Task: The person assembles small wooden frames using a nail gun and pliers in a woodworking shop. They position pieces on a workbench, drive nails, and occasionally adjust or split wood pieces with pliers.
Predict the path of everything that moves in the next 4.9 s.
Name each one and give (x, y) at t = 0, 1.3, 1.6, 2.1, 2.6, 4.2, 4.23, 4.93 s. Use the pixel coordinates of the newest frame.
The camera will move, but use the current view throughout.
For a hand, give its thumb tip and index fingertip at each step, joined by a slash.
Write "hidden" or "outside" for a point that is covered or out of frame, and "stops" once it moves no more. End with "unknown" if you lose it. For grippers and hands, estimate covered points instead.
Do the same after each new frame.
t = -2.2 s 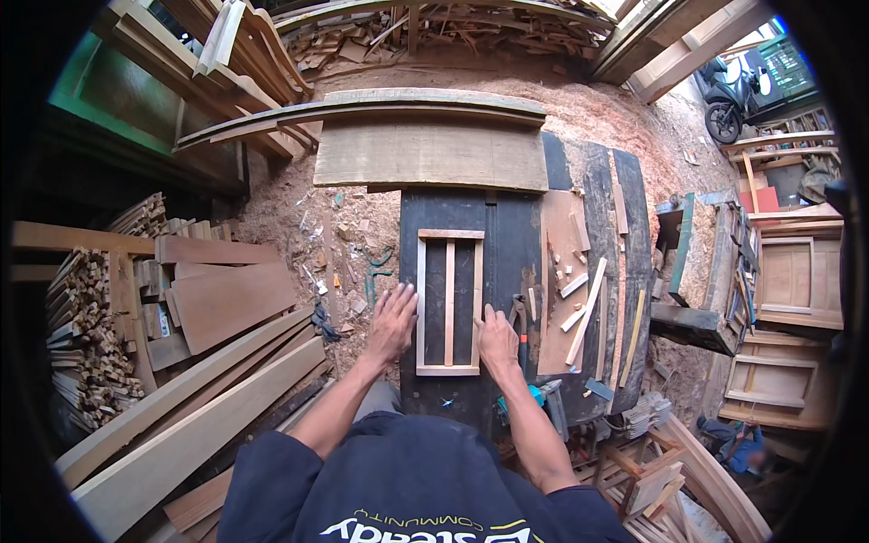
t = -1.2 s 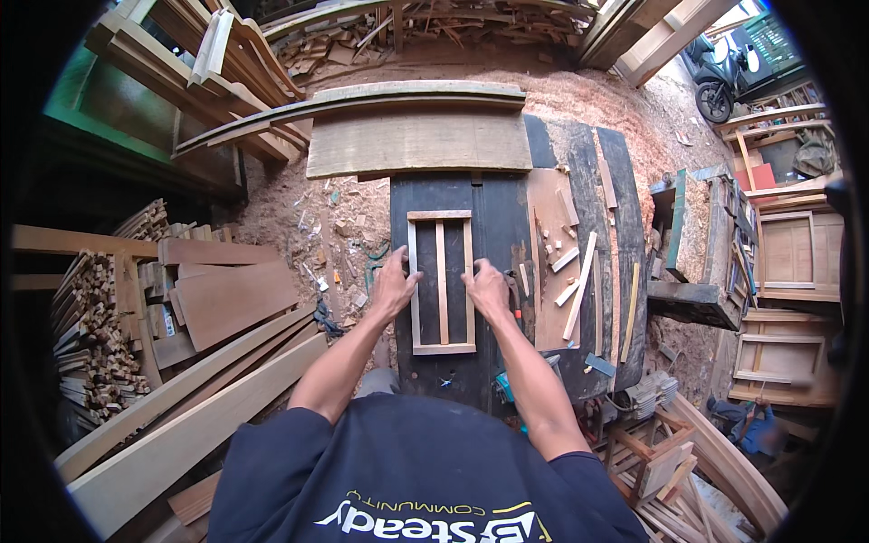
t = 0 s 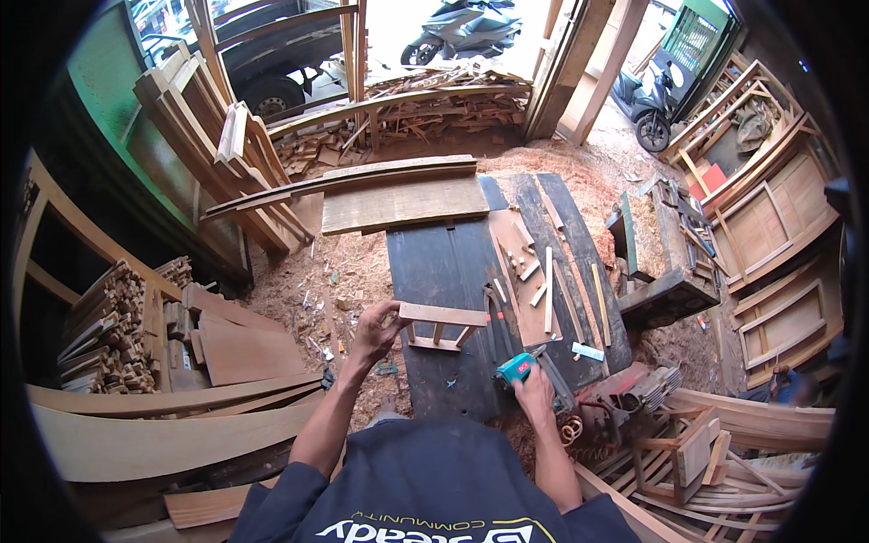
small slatted wooden frame: (440, 327) (439, 323) (439, 322) (444, 321) (443, 320) (447, 375) (448, 375) (461, 349)
teal pneumatic nail gun: (524, 371) (412, 287) (408, 289) (447, 281) (471, 291) (562, 439) (564, 440) (564, 399)
left hand: (408, 319)/(405, 307) (422, 310)/(425, 301) (423, 310)/(426, 301) (423, 311)/(425, 302) (421, 311)/(424, 301) (412, 387)/(416, 379) (413, 381)/(417, 374) (464, 354)/(461, 331)
right hand: (514, 382)/(533, 361) (447, 292)/(468, 286) (445, 292)/(465, 288) (476, 292)/(496, 286) (493, 298)/(512, 294) (557, 449)/(563, 447) (557, 451)/(565, 447) (560, 419)/(574, 400)

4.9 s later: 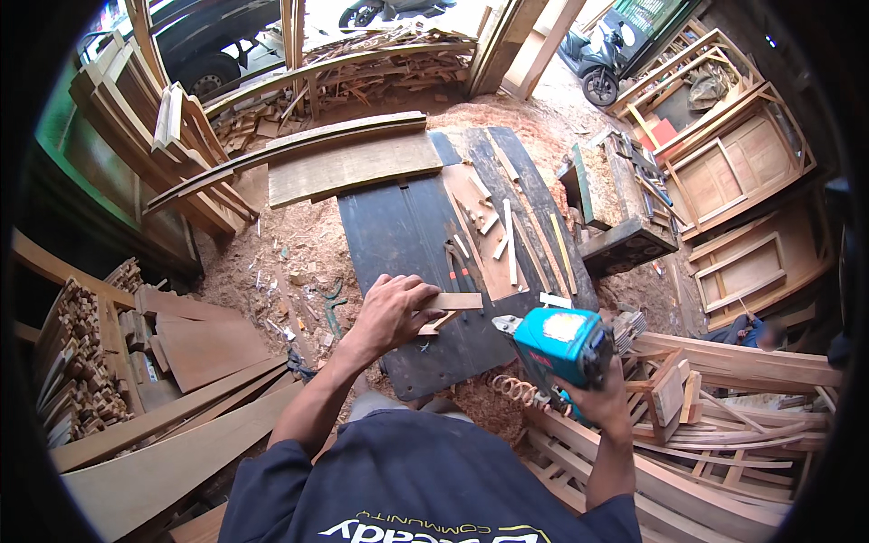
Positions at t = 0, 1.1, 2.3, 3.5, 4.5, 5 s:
small slatted wooden frame: (437, 311) (441, 308) (404, 293) (414, 242) (398, 243) (399, 241)
teal pneumatic nail gun: (562, 352) (521, 280) (528, 409) (535, 333) (481, 201) (478, 197)
left hand: (441, 316)/(433, 292) (438, 313)/(433, 299) (367, 238)/(363, 239) (413, 242)/(411, 234) (413, 221)/(412, 221) (413, 220)/(411, 220)
right hand: (552, 372)/(563, 352) (519, 305)/(533, 290) (518, 412)/(530, 411) (532, 345)/(542, 344) (488, 216)/(499, 205) (486, 214)/(497, 206)

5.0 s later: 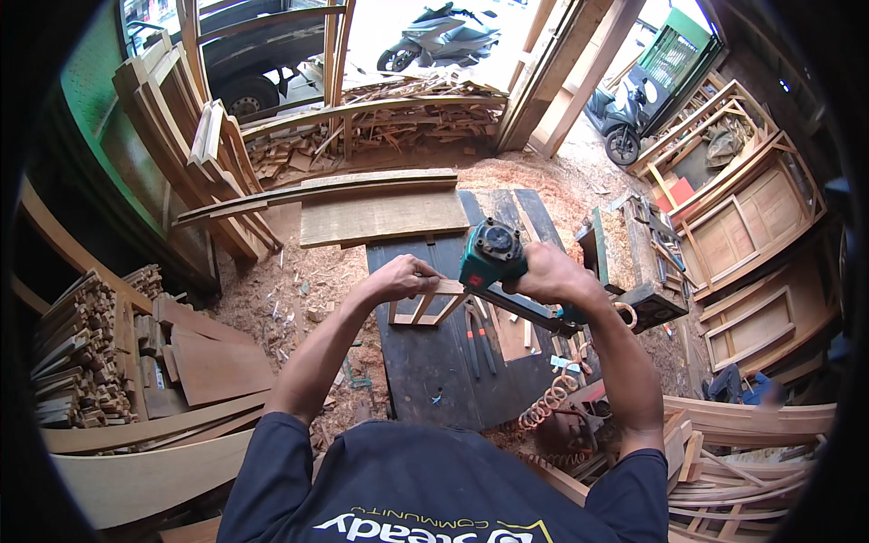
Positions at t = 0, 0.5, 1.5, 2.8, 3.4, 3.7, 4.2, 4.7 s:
teal pneumatic nail gun: (505, 269) (507, 263) (479, 254) (489, 245) (466, 242) (440, 244) (443, 243) (469, 244)
left hand: (442, 282)/(439, 280) (432, 277)/(439, 275) (435, 269)/(424, 277) (421, 267)/(437, 265) (385, 242)/(413, 271) (394, 247)/(410, 270) stops
right hand: (511, 286)/(522, 277) (511, 283)/(516, 266) (480, 271)/(490, 262) (490, 266)/(502, 260) (468, 260)/(483, 258) (443, 266)/(458, 260) (447, 264)/(459, 257) (468, 269)/(476, 261)

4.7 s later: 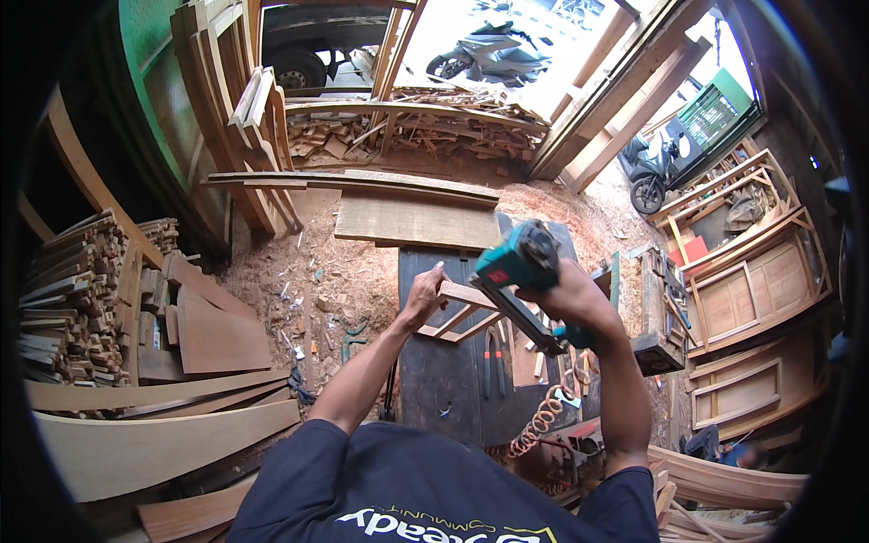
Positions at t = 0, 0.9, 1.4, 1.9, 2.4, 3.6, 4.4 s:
small slatted wooden frame: (462, 311) (411, 344) (437, 380) (555, 474) outside hidden hidden
teal pneumatic nail gun: (527, 274) (520, 425) (533, 399) (540, 418) stops
left hand: (437, 261)/(450, 286) (367, 283)/(377, 293) (396, 326)/(403, 333) (562, 483)/(555, 483) (562, 522)/(556, 531) outside unknown
right hand: (524, 298)/(529, 291) (513, 436)/(522, 416) (524, 412)/(535, 395) (505, 491)/(504, 484) outside unknown

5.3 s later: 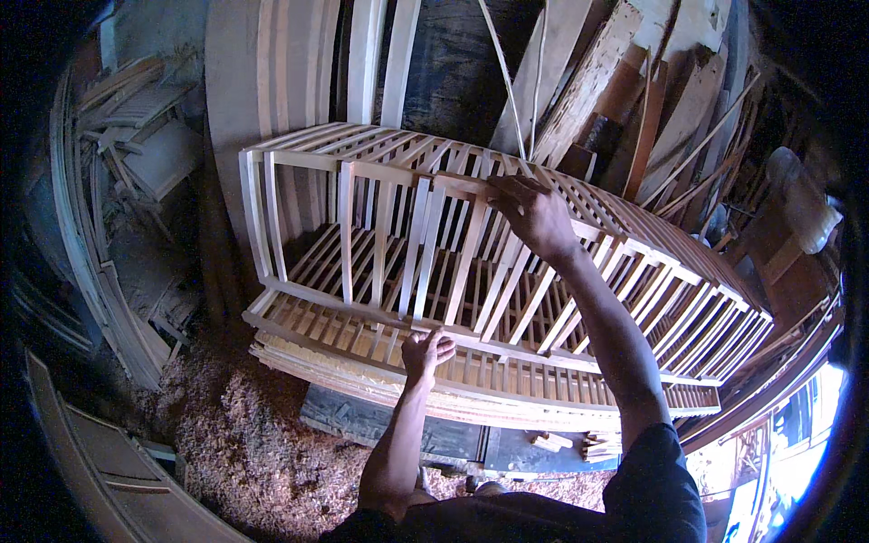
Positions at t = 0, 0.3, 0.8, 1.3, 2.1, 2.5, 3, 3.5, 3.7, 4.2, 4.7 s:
small slatted wooden frame: (468, 258) (468, 258) (466, 260) (470, 257) (536, 280) hidden hidden hidden hidden hidden hidden
left hand: (440, 328)/(438, 335) (440, 328)/(436, 330) (436, 324)/(430, 331) (442, 321)/(435, 330) (603, 420)/(601, 414) (761, 492)/(757, 508) unknown
right hand: (495, 202)/(492, 181) (505, 205)/(496, 183) (509, 203)/(501, 184) (509, 197)/(507, 171) (520, 539)/(521, 536) (560, 534)/(556, 534) outside (627, 539)/(623, 538) (639, 535)/(636, 534) (659, 540)/(655, 541) (654, 540)/(647, 542)

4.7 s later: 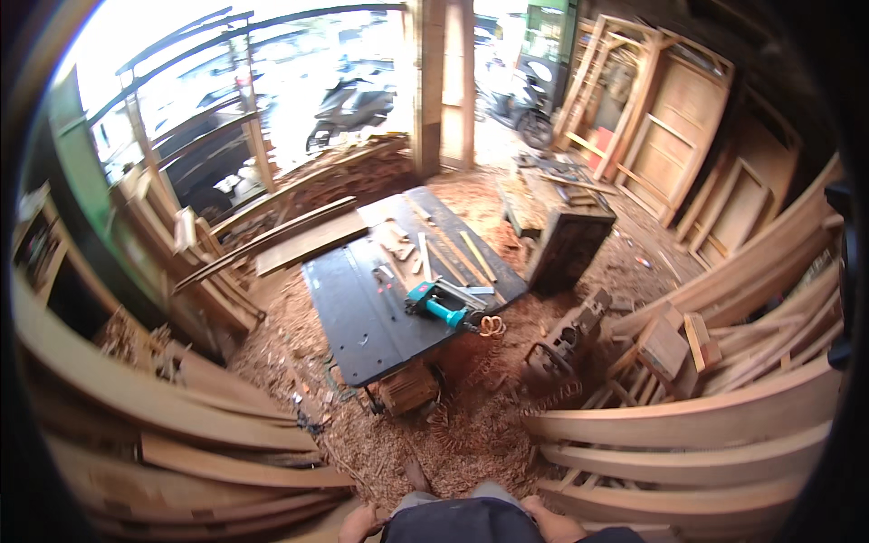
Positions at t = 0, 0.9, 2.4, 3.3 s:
left hand: (392, 517)/(378, 503) (423, 355)/(423, 353) (480, 257)/(476, 257) (529, 295)/(528, 295)
right hand: (512, 501)/(516, 502) (512, 436)/(513, 435) (499, 409)/(503, 413) (556, 321)/(554, 316)

